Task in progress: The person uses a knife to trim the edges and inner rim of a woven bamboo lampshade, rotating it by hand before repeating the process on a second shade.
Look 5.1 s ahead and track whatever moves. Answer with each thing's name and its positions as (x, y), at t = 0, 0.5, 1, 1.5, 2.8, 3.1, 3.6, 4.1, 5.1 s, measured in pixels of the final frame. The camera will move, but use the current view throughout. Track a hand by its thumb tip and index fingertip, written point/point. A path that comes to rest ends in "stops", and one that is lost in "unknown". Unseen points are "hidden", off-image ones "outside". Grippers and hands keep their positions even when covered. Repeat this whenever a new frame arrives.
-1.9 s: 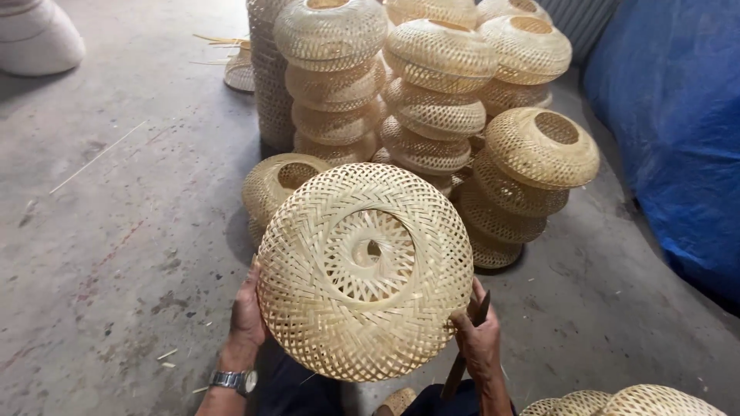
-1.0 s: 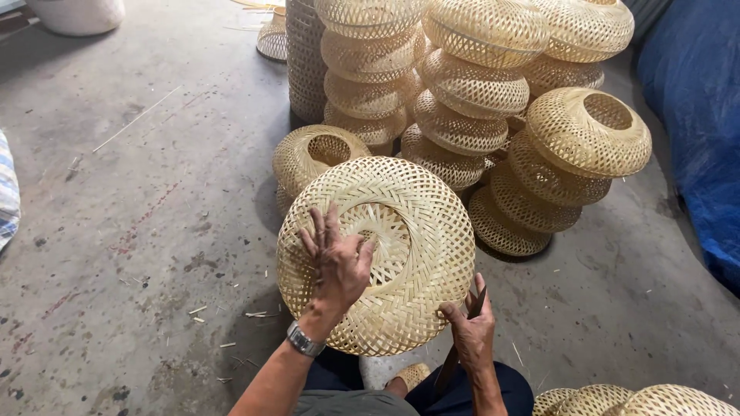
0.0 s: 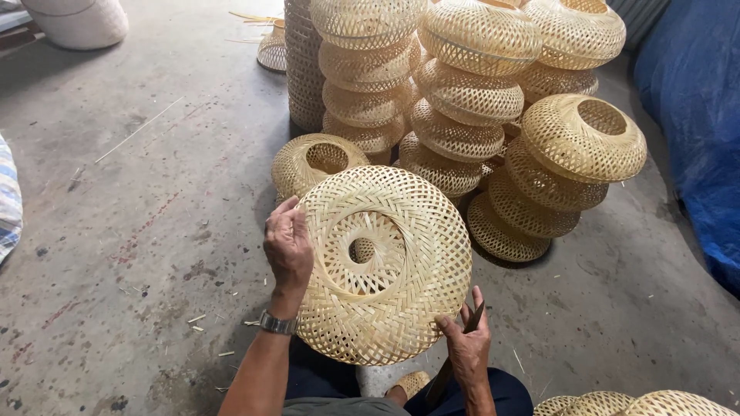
round woven bamboo lampshade: (375, 265) (377, 268) (375, 271) (376, 271) (373, 280) (353, 253) (353, 242) (360, 243) (361, 258)
knife with long wooden handle: (454, 352) (461, 322) (467, 289) (471, 291) hidden (498, 358) (502, 332) (508, 329) (482, 333)
left hand: (300, 208)/(301, 221) (410, 311)/(380, 265) (416, 318)/(385, 269) (416, 319)/(385, 270) (423, 341)/(379, 289) (403, 339)/(369, 277) (392, 336)/(375, 279) (393, 337)/(373, 291) (399, 350)/(370, 297)
right hand: (442, 315)/(474, 289) (491, 307)/(494, 284) (408, 271)/(404, 235) (410, 294)/(401, 240) (495, 321)/(498, 308) (455, 311)/(463, 278) (429, 285)/(451, 302) (429, 287)/(454, 304) (421, 290)/(415, 253)

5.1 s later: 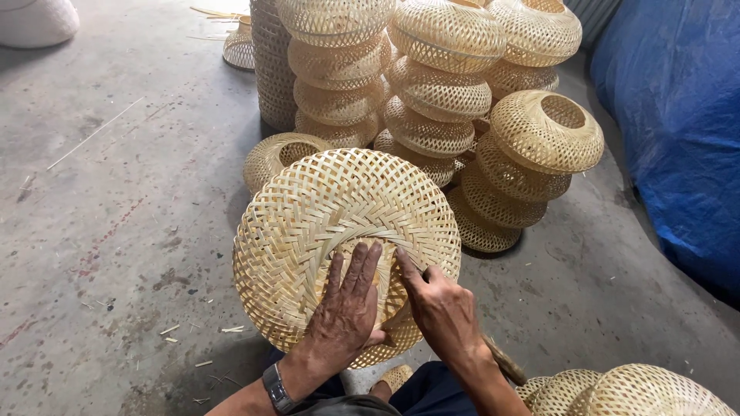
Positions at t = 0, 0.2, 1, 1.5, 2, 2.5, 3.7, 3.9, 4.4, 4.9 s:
round woven bamboo lampshade: (347, 257) (348, 259) (359, 262) (362, 253) (369, 264) (375, 257) (366, 260) (363, 262) (365, 264) (356, 274)
knife with long wooden handle: (468, 324) (466, 328) (461, 347) (463, 350) (464, 353) hidden hidden hidden hidden hidden
left hand: (388, 346)/(357, 295) (389, 346)/(359, 293) (397, 341)/(368, 291) (402, 325)/(374, 281) (403, 340)/(375, 288) (417, 338)/(384, 287) (414, 330)/(381, 283) (409, 309)/(387, 273) (396, 300)/(389, 273) (413, 335)/(368, 286)
right hand: (408, 285)/(400, 249) (410, 288)/(401, 253) (403, 299)/(402, 264) (394, 298)/(398, 264) (410, 296)/(410, 264) (418, 290)/(418, 261) (405, 286)/(409, 259) (403, 282)/(408, 256) (408, 281)/(414, 255) (517, 269)/(526, 248)

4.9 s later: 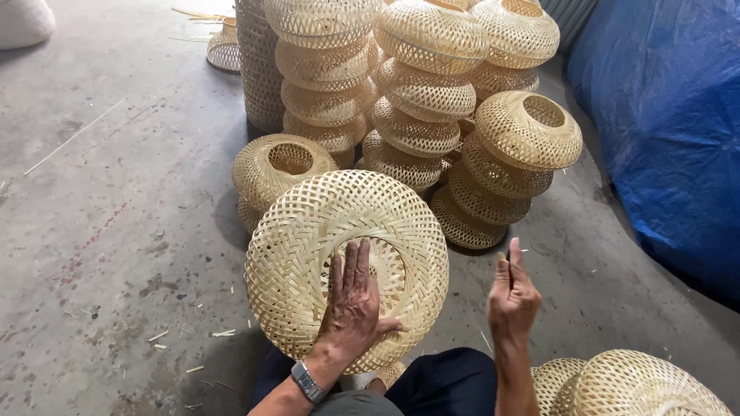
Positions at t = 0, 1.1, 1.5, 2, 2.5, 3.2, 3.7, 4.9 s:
round woven bamboo lampshade: (347, 272) (355, 250) (363, 256) (364, 252) (352, 254) (322, 238) (327, 244) (335, 240)
knife with long wooden handle: hidden (451, 320) (471, 340) (456, 341) (470, 333) (453, 332) (457, 336) (461, 319)
left hand: (404, 330)/(359, 283) (391, 336)/(359, 294) (372, 339)/(348, 283) (366, 279)/(351, 257) (373, 275)/(334, 256) (363, 282)/(320, 257) (365, 284)/(324, 256) (374, 274)/(334, 245)
right hand: (503, 262)/(511, 241) (416, 288)/(436, 247) (459, 290)/(451, 281) (438, 290)/(441, 277) (459, 299)/(469, 272) (405, 293)/(432, 252) (402, 291)/(404, 254) (414, 291)/(424, 248)

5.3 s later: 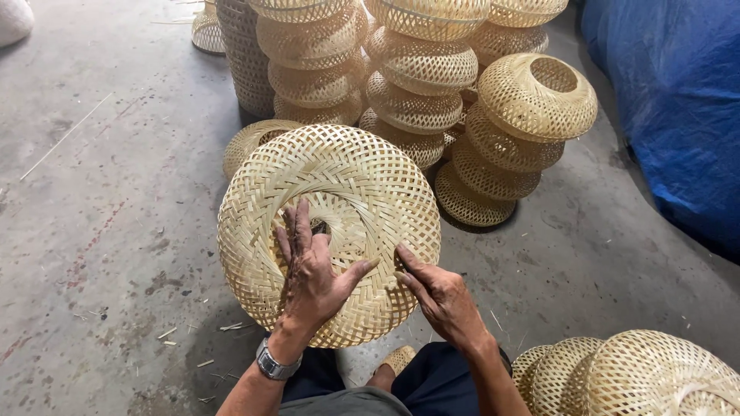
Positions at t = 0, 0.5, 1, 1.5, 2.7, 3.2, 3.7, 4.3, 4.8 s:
round woven bamboo lampshade: (330, 236) (336, 235) (349, 231) (335, 224) (345, 226) (347, 229) (338, 211) (336, 215) (331, 219)
knife with long wooden handle: (459, 321) (471, 315) (447, 320) (458, 321) (451, 311) (455, 299) (453, 297) (471, 283) (458, 289)
left hand: (372, 264)/(330, 244) (358, 262)/(321, 245) (346, 254)/(310, 237) (342, 244)/(302, 232) (347, 264)/(316, 229) (348, 271)/(312, 240) (356, 282)/(308, 236) (361, 270)/(313, 219) (353, 270)/(311, 218)
right hand: (402, 279)/(399, 248) (468, 252)/(475, 230) (430, 278)/(432, 253) (426, 280)/(439, 251) (413, 269)/(425, 243) (425, 266)/(434, 246) (425, 253)/(439, 217) (419, 272)/(413, 244) (413, 273)/(414, 247)

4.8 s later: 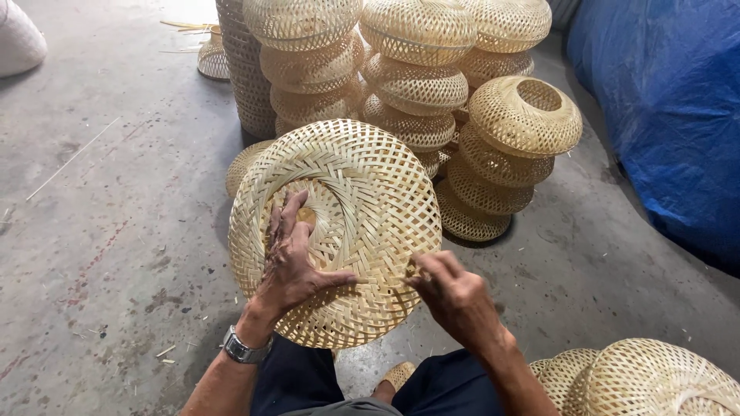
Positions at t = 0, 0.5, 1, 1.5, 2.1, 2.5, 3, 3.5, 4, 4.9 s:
round woven bamboo lampshade: (335, 232) (342, 229) (373, 219) (394, 202) (396, 202) (395, 193) stops
knife with long wooden handle: (458, 297) (447, 303) (471, 312) (475, 289) (477, 284) (463, 357) (451, 353) stops
left hand: (357, 280)/(316, 232) (370, 285)/(324, 232) (350, 200)/(322, 189) (344, 177)/(359, 178) (340, 179)/(355, 174) (335, 175)/(351, 171) stops
right hand: (415, 283)/(415, 258) (408, 270)/(416, 254) (452, 265)/(461, 242) (447, 248)/(461, 217) (461, 240)/(473, 217) (467, 300)/(450, 297) (454, 315)/(436, 309) (450, 317)/(436, 309) stops

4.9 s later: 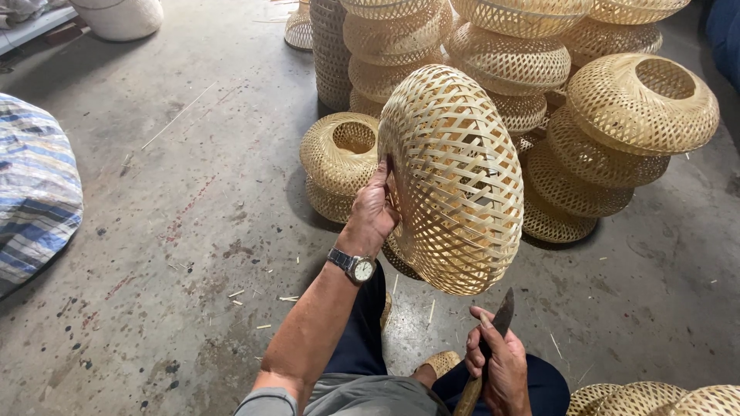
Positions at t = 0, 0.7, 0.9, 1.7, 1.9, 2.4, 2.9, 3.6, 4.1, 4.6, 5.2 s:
round woven bamboo lampshade: (450, 179) (450, 178) (451, 180) (451, 180) (452, 180) (447, 185) (415, 183) (414, 190) (435, 156) (436, 135) (446, 146)
knife with long wooden handle: (486, 355) (487, 355) (487, 355) (512, 351) (519, 349) (554, 298) (528, 273) (511, 280) (538, 283) (527, 280) (527, 282)
left hand: (384, 159)/(402, 155) (385, 160)/(402, 156) (384, 160)/(401, 159) (386, 161)/(401, 159) (386, 161)/(402, 158) (390, 159)/(405, 156) (406, 176)/(370, 159) (407, 189)/(382, 189) (381, 142)/(395, 141) (363, 138)/(385, 144) (371, 146)/(400, 154)
right hand: (486, 321)/(474, 309) (488, 321)/(475, 308) (488, 321)/(475, 309) (521, 309)/(509, 295) (527, 305)/(517, 288) (549, 252)/(541, 237) (522, 228)/(521, 214) (485, 238)/(497, 213) (535, 242)/(529, 224) (500, 246)/(542, 217) (496, 250)/(531, 216)

